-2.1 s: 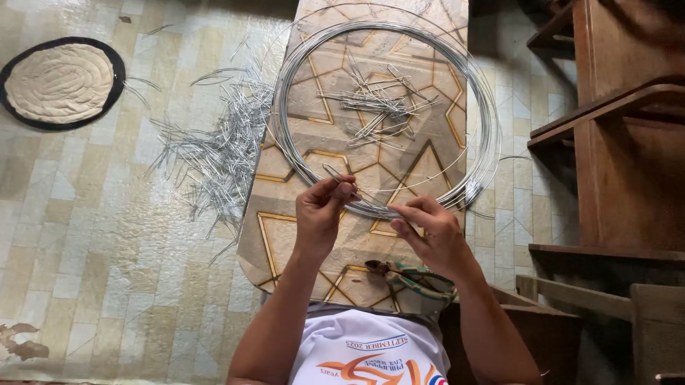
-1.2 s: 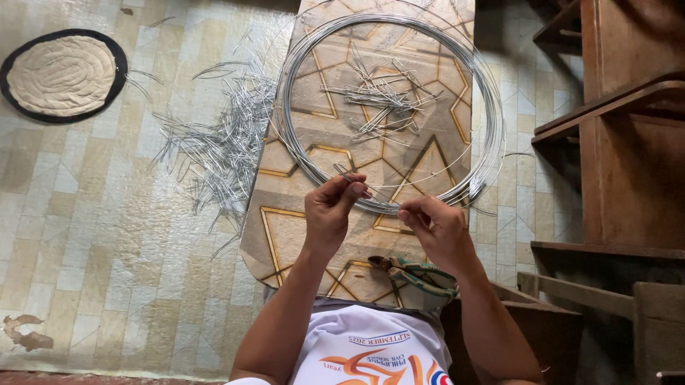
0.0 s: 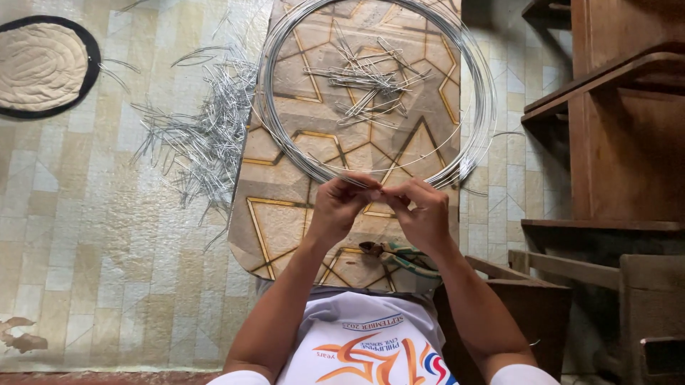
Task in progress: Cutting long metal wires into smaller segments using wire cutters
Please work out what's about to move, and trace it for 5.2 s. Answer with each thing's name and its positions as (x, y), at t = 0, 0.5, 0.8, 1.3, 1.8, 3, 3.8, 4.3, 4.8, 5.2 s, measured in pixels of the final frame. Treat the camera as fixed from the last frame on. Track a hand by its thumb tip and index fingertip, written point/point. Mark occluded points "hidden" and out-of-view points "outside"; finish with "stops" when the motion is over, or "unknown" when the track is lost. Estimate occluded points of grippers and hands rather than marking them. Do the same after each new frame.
large coil of silver wire: (375, 90) (378, 93) (379, 92) (380, 93) (376, 94) (383, 92) (393, 83) (383, 87) stops
short silver wire piece: (355, 182) (354, 182) (347, 184) (340, 201) (297, 205) hidden (338, 205) stops
left hand: (381, 197)/(377, 183) (372, 188)/(367, 184) (369, 189)/(366, 187) (372, 194)/(372, 194) (339, 193)/(336, 186) (367, 188)/(373, 182) (342, 178)/(344, 173) (357, 178)/(358, 173) (393, 173)/(392, 169) (392, 178)/(402, 176)
right hand: (383, 194)/(382, 192) (387, 191)/(384, 187) (385, 191)/(381, 188) (381, 191)/(378, 188) (377, 194)/(376, 192) (500, 114)/(514, 126) (485, 124)/(485, 130) (446, 170)/(450, 183) (396, 198)/(439, 161) (368, 184)/(431, 162)

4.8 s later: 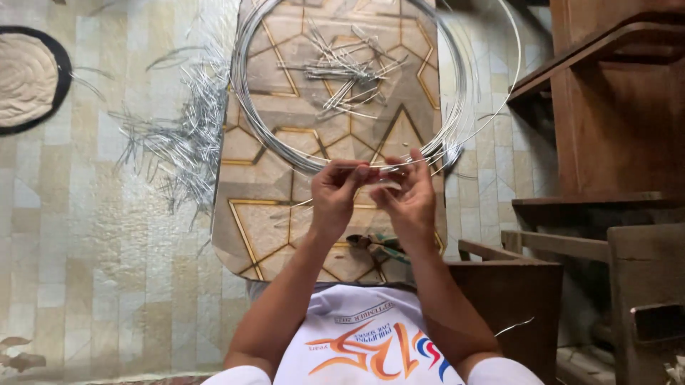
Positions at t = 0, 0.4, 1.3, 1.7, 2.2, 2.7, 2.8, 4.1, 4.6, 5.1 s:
green-handled wire cutters: (385, 245) (385, 245) (385, 245) (385, 245) (385, 245) (385, 245) (385, 245) (385, 245) (409, 229) (414, 205)
left hand: (368, 166)/(367, 163) (367, 172)/(377, 169) (372, 177)/(375, 178) (373, 175)/(374, 178) (376, 161)/(373, 145) (413, 162)/(413, 158) (409, 164)/(411, 159) (365, 158)/(368, 155) (361, 165)/(360, 161) (361, 181)/(367, 180)
right hand: (371, 191)/(414, 151) (342, 180)/(406, 152) (364, 167)/(398, 152) (367, 168)/(385, 159) (383, 166)/(388, 163) (401, 175)/(400, 168) (395, 179)/(397, 171) (380, 230)/(385, 203) (406, 248)/(405, 248) (414, 221)/(403, 224)

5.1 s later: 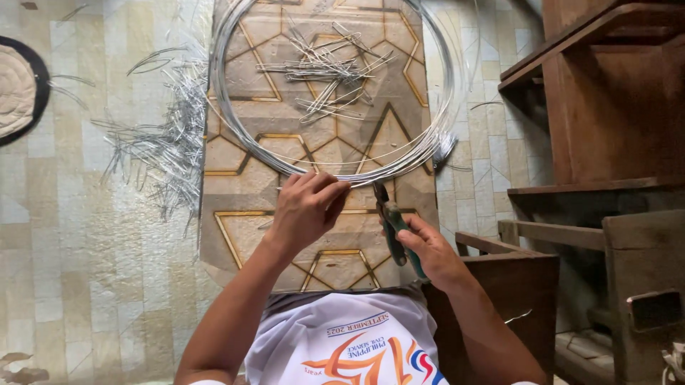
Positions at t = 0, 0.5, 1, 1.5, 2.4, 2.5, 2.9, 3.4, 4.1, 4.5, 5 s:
large coil of silver wire: (334, 77) (326, 82) (322, 85) (323, 85) (327, 86) (330, 86) (329, 85) (326, 83) (335, 79) stops
green-handled wire cutters: (393, 225) (385, 225) (384, 226) (389, 225) (376, 255) (377, 252) (378, 257) stops
short silver wire piece: (268, 222) (268, 222) (268, 222) (268, 222) (268, 222) (268, 222) (268, 222) (268, 222) (268, 222) (268, 222) (318, 201)
left hand: (344, 191)/(350, 190) (343, 200)/(347, 198) (341, 201)/(347, 200) (343, 206)/(346, 206) (332, 194)/(338, 194) (334, 196)/(339, 196) (336, 206)/(344, 205) (366, 215)/(373, 209) (322, 194)/(322, 200) (329, 163)/(327, 150) (331, 204)/(329, 194)
right hand: (401, 229)/(390, 232) (392, 225)/(383, 231) (391, 229)/(381, 231) (372, 243)/(382, 231) (375, 268)/(373, 238) (376, 257)/(381, 234) (369, 194)/(369, 189) (370, 194)/(374, 188) (365, 212)/(360, 211) stops

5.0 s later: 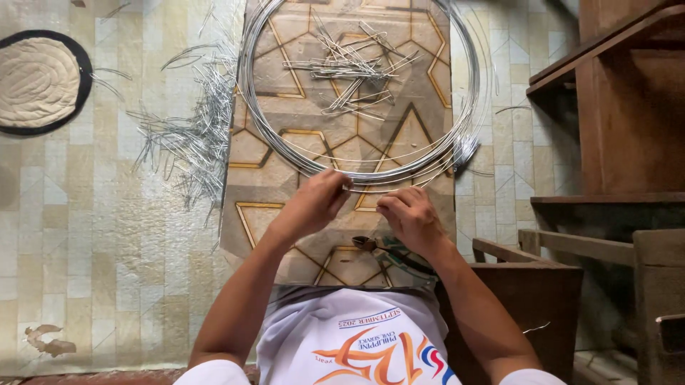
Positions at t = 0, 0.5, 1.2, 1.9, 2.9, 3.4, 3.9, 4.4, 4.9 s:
large coil of silver wire: (359, 79) (359, 74) (355, 78) (380, 79) (343, 74) (349, 72) (347, 73) (339, 75) (340, 71)
short silver wire piece: (337, 190) (356, 194) (309, 181) (288, 175) (304, 186) (325, 166) (329, 175) (321, 180) (284, 159)
left hand: (349, 199)/(347, 189) (379, 201)/(375, 189) (313, 180)/(318, 178) (290, 173)/(295, 175) (299, 167)/(324, 165) (326, 164)/(329, 149) (333, 173)/(336, 158) (324, 171)/(331, 160) (289, 154)/(294, 145)
right hand: (380, 208)/(379, 204) (384, 200)/(382, 198) (480, 73)/(458, 98) (458, 145)/(443, 152) (382, 193)/(373, 181) (380, 197)/(374, 192) (373, 199)/(369, 195) (365, 199)/(360, 196) (369, 202)/(377, 181)

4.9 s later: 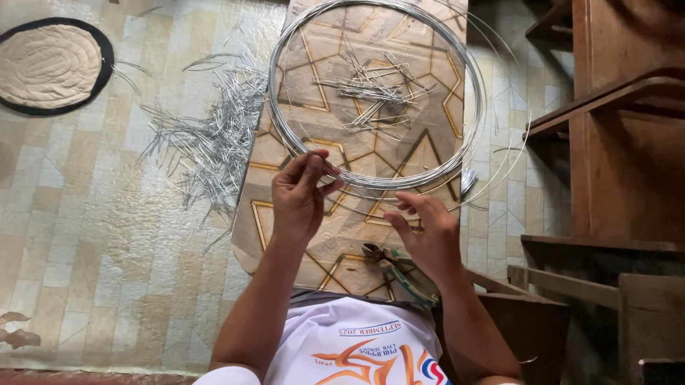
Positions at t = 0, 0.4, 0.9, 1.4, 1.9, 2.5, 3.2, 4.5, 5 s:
short silver wire piece: (319, 163) (318, 159) (312, 159) (310, 162) (322, 164) (332, 170) (338, 186) (360, 208) (327, 206)
left hand: (317, 160)/(322, 153) (312, 158)/(318, 151) (306, 160)/(311, 151) (305, 166)/(308, 157) (318, 161)/(322, 154) (324, 164)/(330, 158) (371, 194)/(374, 190) (380, 214)/(392, 216) (317, 201)/(331, 200)
right hand: (387, 214)/(397, 195) (389, 207)/(396, 200) (381, 215)/(389, 194) (393, 194)/(395, 193) (395, 196)/(400, 181) (395, 195)/(395, 191) (388, 196)/(385, 195) (382, 206)/(379, 205) (383, 204)/(381, 203)

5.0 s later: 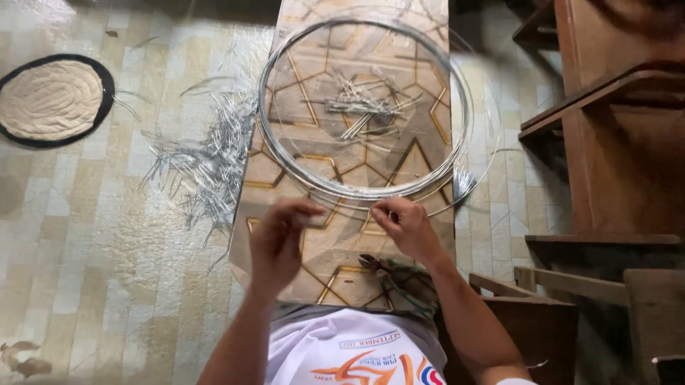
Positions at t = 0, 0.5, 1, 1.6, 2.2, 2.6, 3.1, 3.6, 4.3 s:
green-handled wire cutters: (396, 275) (396, 275) (396, 275) (396, 275) (396, 275) (396, 275) (396, 275) (412, 274) (417, 260)
short silver wire piece: (312, 218) (342, 235) (332, 240) (318, 247) (318, 247) (318, 247) (318, 247) (318, 247) hidden
left hand: (303, 214)/(317, 213) (334, 244)/(336, 222) (361, 210)/(371, 208) (379, 217)/(390, 216) (383, 220)/(389, 223) (385, 219)/(391, 221) (406, 212)/(405, 202) (411, 204)/(414, 202) (368, 215)/(373, 214)
right hand: (373, 212)/(372, 211) (367, 208)/(366, 203) (380, 217)/(388, 212) (374, 219)/(395, 207) (391, 217)/(397, 214) (396, 214)/(393, 213) (398, 214)/(393, 212) (380, 248)/(386, 236) (414, 266)/(406, 265)

